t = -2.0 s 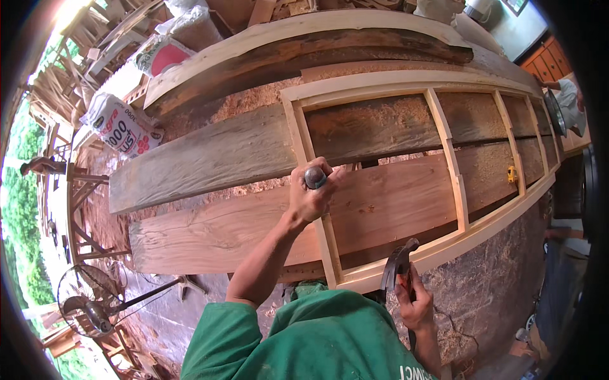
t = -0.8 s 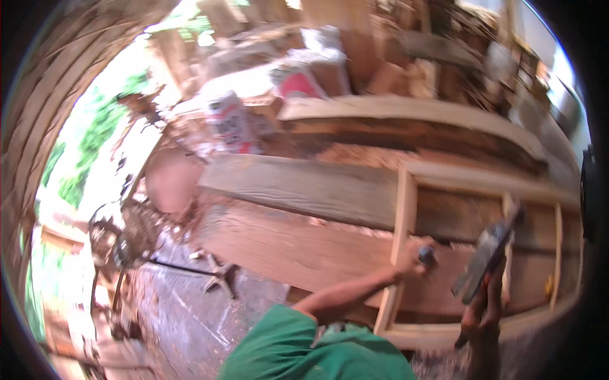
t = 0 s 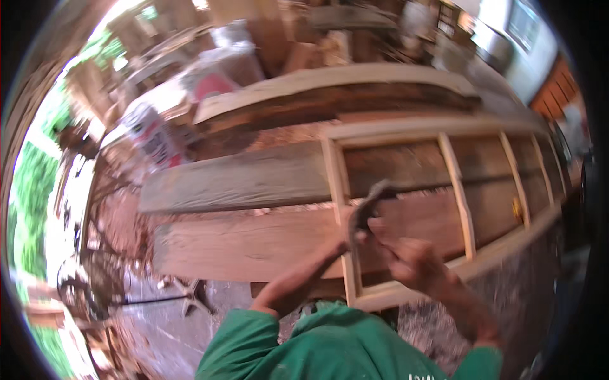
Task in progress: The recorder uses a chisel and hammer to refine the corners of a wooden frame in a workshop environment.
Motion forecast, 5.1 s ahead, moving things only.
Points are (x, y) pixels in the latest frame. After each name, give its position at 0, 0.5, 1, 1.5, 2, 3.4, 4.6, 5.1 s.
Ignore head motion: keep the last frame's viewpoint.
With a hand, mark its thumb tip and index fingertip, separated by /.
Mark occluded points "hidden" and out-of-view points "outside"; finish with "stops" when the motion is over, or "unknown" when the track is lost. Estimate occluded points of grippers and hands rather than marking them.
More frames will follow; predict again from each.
wood chisel with blue-black handle: (350, 196) (337, 181) (331, 196) (335, 189) (341, 206) (338, 203) (314, 241) (325, 237)
claw hammer with orange-black handle: (390, 247) (423, 292) (420, 305) (431, 254) (383, 178) (384, 174) (416, 264) (413, 240)
left hand: (367, 228)/(365, 214) (353, 164)/(345, 179) (343, 174)/(335, 186) (346, 172)/(338, 181) (350, 179)/(349, 187) (346, 176)/(342, 183) (330, 247)/(319, 245) (339, 242)/(327, 240)
right hand: (387, 259)/(379, 236) (419, 288)/(427, 263) (414, 301)/(425, 282) (423, 257)/(428, 229) (374, 181)/(351, 159) (368, 171)/(355, 152) (409, 269)/(417, 249) (406, 264)/(417, 239)

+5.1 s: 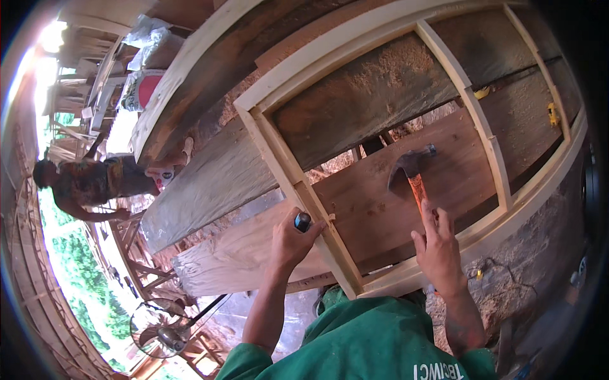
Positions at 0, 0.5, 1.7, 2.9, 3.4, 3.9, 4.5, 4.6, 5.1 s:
wood chisel with blue-black handle: (304, 222) (264, 215) (278, 192) (300, 190) (295, 175) (296, 181) (300, 182) (299, 180) (277, 193)
claw hammer with orange-black handle: (421, 199) (418, 185) (428, 199) (329, 164) (288, 91) (312, 149) (324, 159) (296, 123) (348, 124)
left hand: (323, 223)/(308, 224) (259, 172)/(258, 188) (278, 147)/(279, 168) (286, 141)/(287, 148) (292, 140)/(292, 148) (291, 143)/(289, 154) (294, 141)/(293, 151) (296, 143)/(296, 153) (259, 147)/(258, 166)
right hand: (416, 234)/(427, 198) (415, 199)/(426, 167) (417, 187)/(425, 156) (288, 156)/(258, 138) (248, 109)/(232, 90) (265, 150)/(233, 131) (263, 152)/(246, 135) (263, 142)/(234, 115) (310, 126)/(296, 79)

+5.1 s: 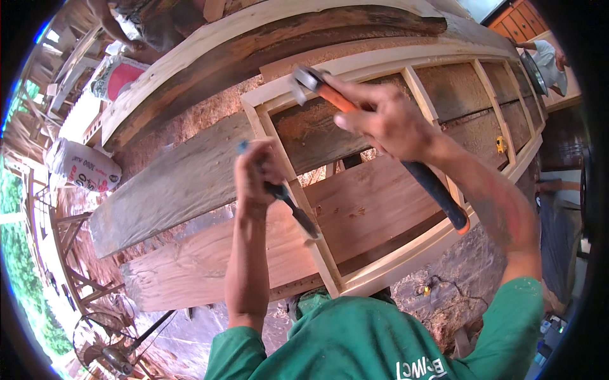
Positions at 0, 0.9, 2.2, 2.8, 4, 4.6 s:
wood chisel with blue-black handle: (278, 189) (296, 215) hidden (271, 184) (282, 168) (307, 214)
claw hammer with orange-black handle: (371, 128) (415, 262) (354, 258) (391, 282) (406, 254) (406, 240)
left hand: (267, 142)/(262, 160) (317, 195)/(308, 210) (282, 206)/(292, 196) (269, 154)/(267, 170) (283, 131)/(276, 147) (321, 214)/(318, 194)
right hand: (344, 124)/(332, 87) (411, 254)/(417, 226) (351, 269)/(325, 259) (383, 281)/(386, 257) (396, 252)/(401, 218) (399, 239)/(402, 206)

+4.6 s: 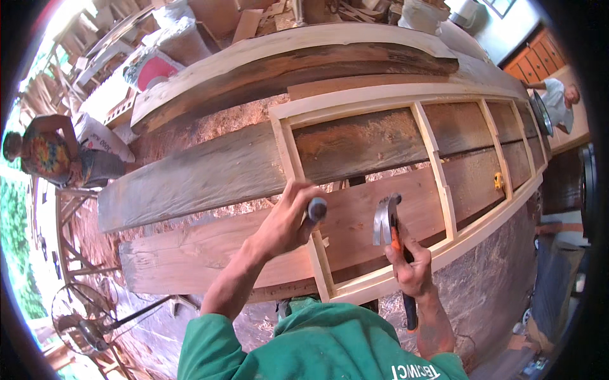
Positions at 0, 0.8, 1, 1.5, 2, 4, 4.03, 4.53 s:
wood chisel with blue-black handle: (313, 214) (313, 205) (284, 163) (287, 170) (327, 233) (314, 235) stops
claw hammer with orange-black handle: (398, 250) (391, 264) (397, 267) (406, 272) (393, 267) (370, 281) (373, 272) (371, 302)
left hand: (326, 216)/(325, 197) (333, 207)/(323, 207) (292, 145)/(287, 142) (293, 178)/(291, 160) (342, 248)/(342, 237) (333, 244)/(326, 247) stops
right hand: (391, 248)/(397, 220) (391, 269)/(392, 252) (397, 270)/(395, 254) (404, 274)/(402, 261) (390, 275)/(393, 257) (357, 306)/(365, 299) (355, 295)/(364, 289) (355, 308)/(364, 299)

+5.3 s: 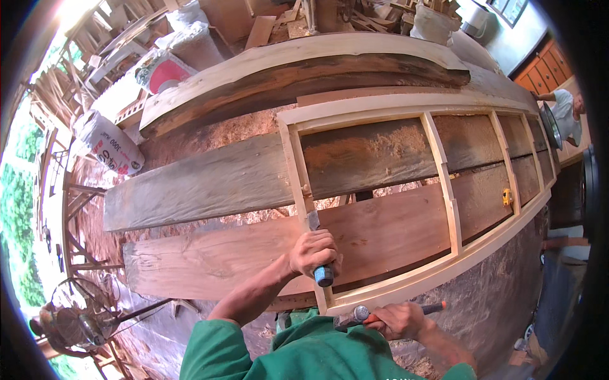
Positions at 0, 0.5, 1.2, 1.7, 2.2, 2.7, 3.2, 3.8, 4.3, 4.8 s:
wood chisel with blue-black handle: (319, 252) (318, 252) (319, 248) (318, 247) (317, 244) (314, 238) (313, 236) (296, 224) (288, 185) (294, 212)
claw hammer with orange-black handle: (390, 315) (378, 324) (370, 295) (374, 290) (369, 326) (370, 287) (374, 277) (370, 307) (398, 285) (401, 282)
left hand: (339, 259)/(334, 261) (339, 255)/(330, 260) (337, 256)/(331, 259) (337, 260)/(329, 259) (335, 257)/(328, 256) (333, 252)/(327, 250) (329, 256)/(327, 252) (309, 213)/(307, 214) (296, 191)/(289, 181) (294, 207)/(299, 200)
right hand: (370, 325)/(377, 316) (362, 334)/(367, 319) (352, 312)/(363, 303) (355, 308)/(370, 301) (354, 319)/(370, 309) (349, 305)/(367, 295) (353, 295)/(370, 290) (349, 320)/(364, 308) (387, 286)/(392, 288) (399, 281)/(396, 284)

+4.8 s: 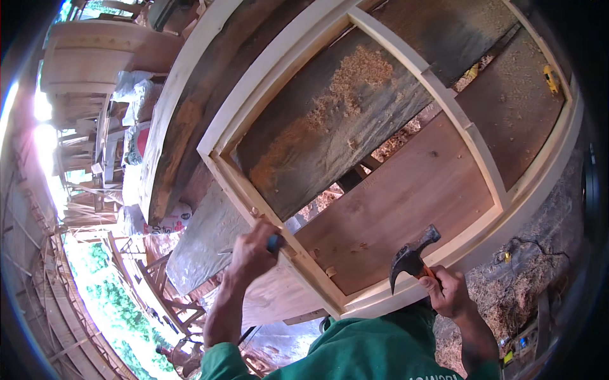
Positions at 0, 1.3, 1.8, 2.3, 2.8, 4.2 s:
wood chisel with blue-black handle: (274, 243) (213, 237) (234, 241) (235, 238) (236, 236) (211, 225)
claw hammer with orange-black handle: (428, 275) (438, 255) (438, 255) (262, 320) (252, 291) (423, 284)
left hand: (273, 237)/(272, 229) (199, 216)/(211, 223) (239, 225)/(241, 228) (254, 183)/(250, 178) (242, 223)/(244, 211) (192, 203)/(196, 207)
right hand: (422, 279)/(425, 276) (433, 251)/(439, 258) (429, 253)/(437, 256) (254, 326)/(260, 304) (237, 303)/(247, 276) (411, 285)/(421, 273)

